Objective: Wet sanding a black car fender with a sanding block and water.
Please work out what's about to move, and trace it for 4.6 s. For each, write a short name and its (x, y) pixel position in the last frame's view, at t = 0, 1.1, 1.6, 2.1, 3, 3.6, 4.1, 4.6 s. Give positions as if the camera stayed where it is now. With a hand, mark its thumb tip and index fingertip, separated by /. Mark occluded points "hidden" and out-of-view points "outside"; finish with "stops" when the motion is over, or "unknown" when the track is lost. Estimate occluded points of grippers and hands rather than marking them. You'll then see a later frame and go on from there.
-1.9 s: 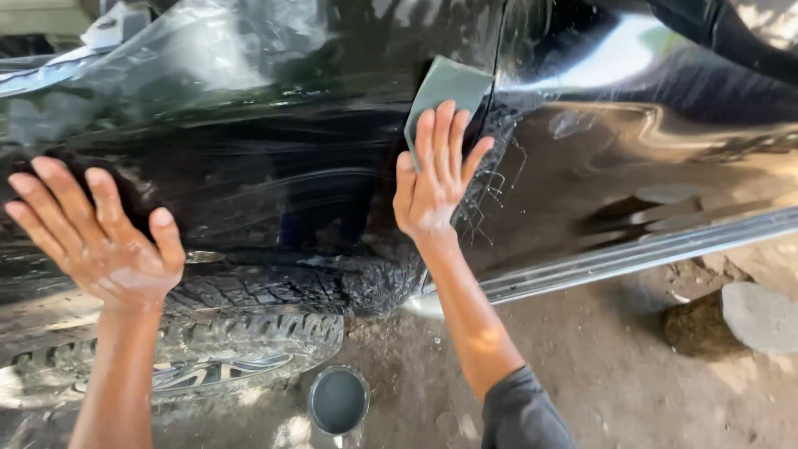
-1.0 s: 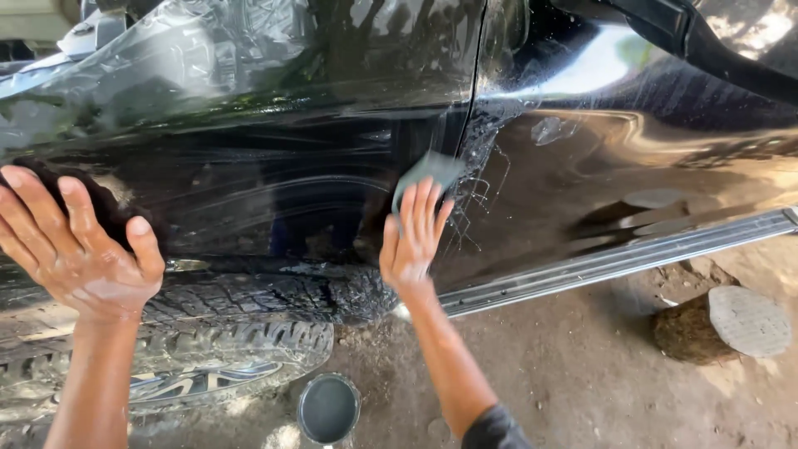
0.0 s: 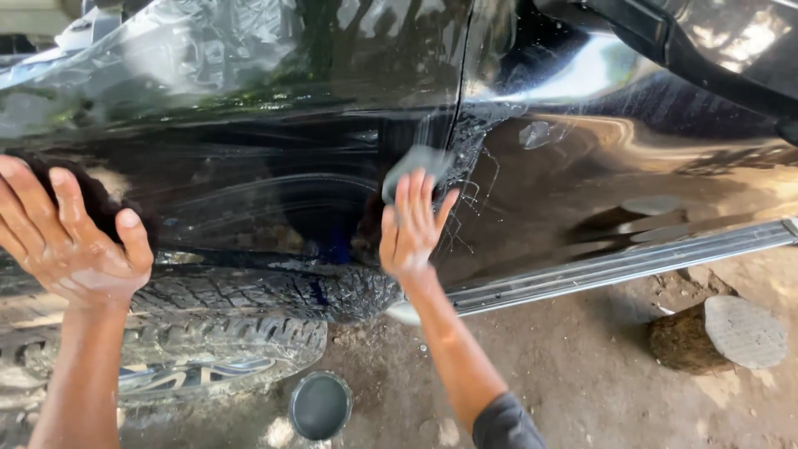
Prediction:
gray-green folded sandpaper: (415, 175) (492, 291) (453, 239) (409, 181) (376, 215) (103, 231) (76, 237) (100, 237)
left hand: (119, 221)/(53, 174) (503, 314)/(493, 271) (432, 162)/(366, 143) (418, 158)/(349, 154) (375, 195)/(312, 205) (167, 209)/(85, 237) (144, 207)/(55, 233) (152, 219)/(64, 248)
right hand: (389, 209)/(405, 176) (500, 275)/(497, 285) (464, 61)/(458, 39) (466, 55)/(463, 27) (459, 61)/(460, 31) (457, 54)/(457, 23) (456, 64)/(452, 32) (455, 58)/(455, 29)

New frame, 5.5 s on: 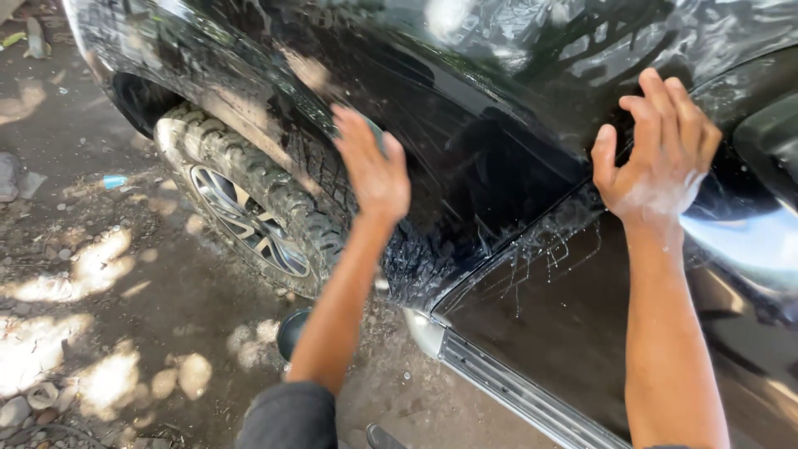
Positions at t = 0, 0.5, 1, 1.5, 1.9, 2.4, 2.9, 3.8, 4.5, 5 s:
gray-green folded sandpaper: (364, 132) (426, 252) (372, 180) (347, 84) (348, 96) (337, 102) (403, 130) (519, 176) (481, 247) (487, 236)
left hand: (384, 134)/(345, 110) (397, 258)/(408, 235) (364, 184)/(358, 153) (390, 98)/(343, 72) (381, 104)/(337, 85) (376, 107)/(333, 90) (430, 130)/(389, 101) (552, 187)/(533, 133) (507, 264)/(515, 235) (512, 262)/(512, 228)
right hand: (613, 129)/(628, 113) (440, 258)/(445, 244) (536, 216)/(544, 193) (577, 118)/(602, 107) (577, 113)/(603, 107) (584, 110)/(608, 102) (586, 108)/(610, 102) (600, 99)/(619, 101) (621, 109)/(618, 111) (620, 109)/(617, 113)

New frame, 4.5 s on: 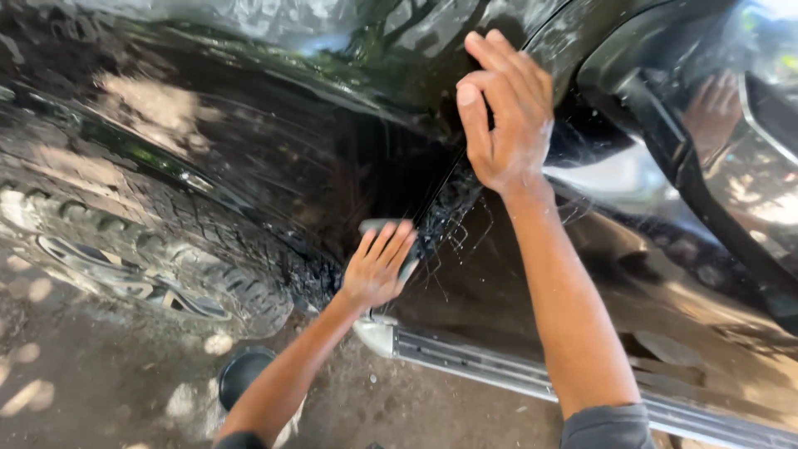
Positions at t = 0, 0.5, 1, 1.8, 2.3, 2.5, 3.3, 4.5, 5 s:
gray-green folded sandpaper: (389, 244) (391, 234) (435, 163) (240, 87) (260, 89) (383, 146) (334, 199) (263, 91) (228, 95)
left hand: (420, 254)/(418, 223) (423, 251)/(413, 219) (466, 199)/(454, 153) (310, 122)/(252, 79) (342, 108)/(277, 68) (421, 165)/(377, 113) (361, 188)/(309, 153) (309, 114)/(236, 81) (270, 142)/(215, 78)
right hand: (466, 85)/(466, 85) (464, 86)/(465, 88) (483, 87)/(470, 92) (472, 80)/(467, 83) (464, 83)/(465, 86) (467, 82)/(465, 86) (460, 68)/(469, 70) (449, 52)/(464, 59) (398, 116)/(436, 94)

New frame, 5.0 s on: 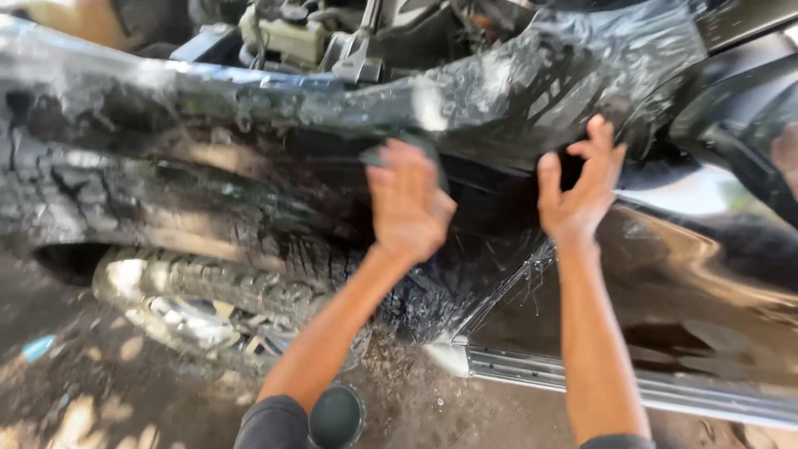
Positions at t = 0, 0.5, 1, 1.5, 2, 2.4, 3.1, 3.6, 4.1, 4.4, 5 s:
gray-green folded sandpaper: (404, 162) (440, 277) (409, 271) (465, 181) (383, 154) (384, 159) (496, 219) (402, 185) (376, 205) (498, 195) (525, 156)
left hand: (431, 190)/(399, 152) (446, 307)/(445, 262) (386, 306)/(410, 283) (308, 132)/(310, 99) (313, 117)/(308, 81) (313, 118)/(305, 81) (308, 121)/(300, 81) (309, 169)/(296, 129) (350, 241)/(346, 238) (307, 207)/(308, 187) (320, 114)/(308, 82)
right hand: (549, 158)/(577, 142) (458, 287)/(452, 274) (422, 275)/(412, 269) (441, 191)/(469, 183) (382, 166)/(399, 146) (396, 163)/(414, 138) (506, 225)/(506, 216) (418, 191)/(423, 170) (389, 203)/(398, 189) (489, 193)/(508, 187) (490, 165)/(527, 156)

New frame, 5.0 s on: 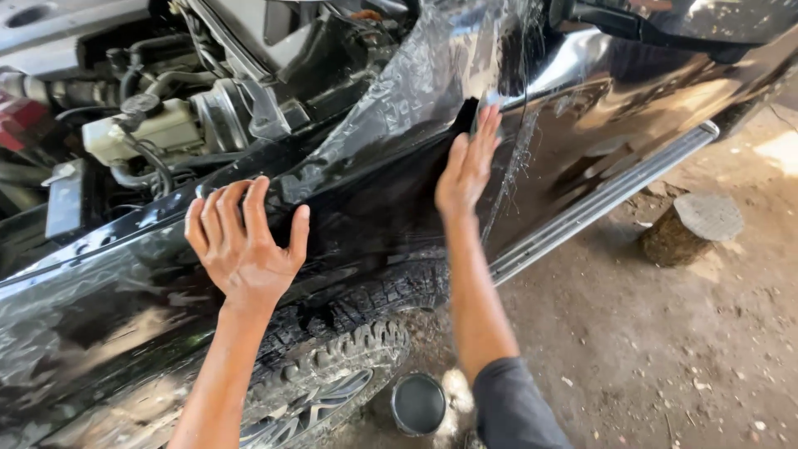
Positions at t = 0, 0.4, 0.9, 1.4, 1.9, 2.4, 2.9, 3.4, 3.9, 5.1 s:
gray-green folded sandpaper: (485, 112) (481, 120) (458, 194) (492, 181) (507, 158) (500, 94) (435, 140) (466, 185) (448, 207) (362, 187)
left hand: (302, 204)/(263, 181) (290, 192)/(248, 170) (285, 191)/(245, 171) (287, 198)/(252, 179) (287, 203)/(251, 183) (281, 192)/(238, 174) (271, 183)/(227, 164) (292, 201)/(242, 179) (413, 262)/(408, 259) (281, 188)/(253, 174)
right hand: (459, 137)/(485, 110) (457, 148)/(484, 120) (448, 195)/(473, 172) (476, 189)/(494, 168) (493, 176)/(508, 155) (476, 128)/(500, 97) (436, 152)/(447, 122) (496, 183)/(471, 159) (478, 207)/(456, 186) (389, 186)/(400, 153)

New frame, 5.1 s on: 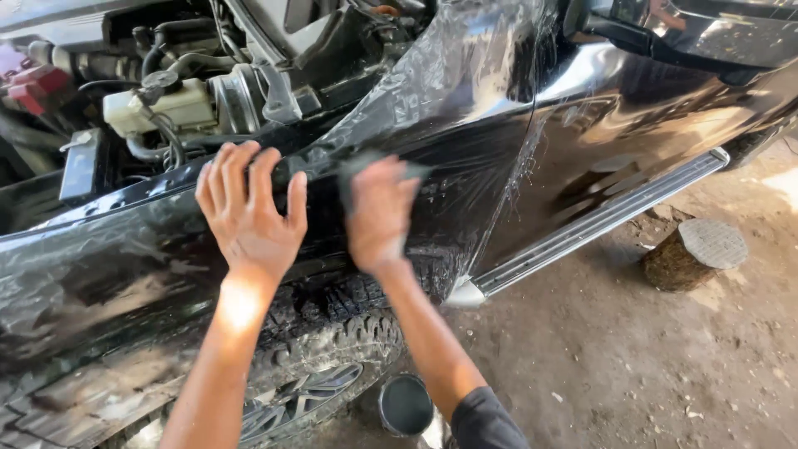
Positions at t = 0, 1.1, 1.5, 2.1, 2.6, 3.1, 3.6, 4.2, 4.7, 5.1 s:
gray-green folded sandpaper: (374, 182) (508, 90) (500, 110) (443, 200) (505, 147) (520, 111) (432, 180) (496, 261) (514, 356) (465, 384)
left hand: (296, 174)/(271, 158) (279, 157)/(253, 156) (276, 160)/(253, 160) (273, 166)/(252, 164) (270, 173)/(252, 171) (267, 171)/(250, 167) (269, 162)/(248, 156) (423, 188)/(420, 129) (525, 221)/(527, 176) (470, 395)/(459, 395)
right hand: (400, 183)/(414, 152) (475, 121)/(498, 93) (470, 135)/(492, 107) (440, 194)/(465, 175) (484, 172)/(503, 149) (482, 146)/(507, 119) (427, 182)/(450, 157) (517, 267)/(506, 264) (527, 348)/(518, 346) (473, 385)/(470, 382)

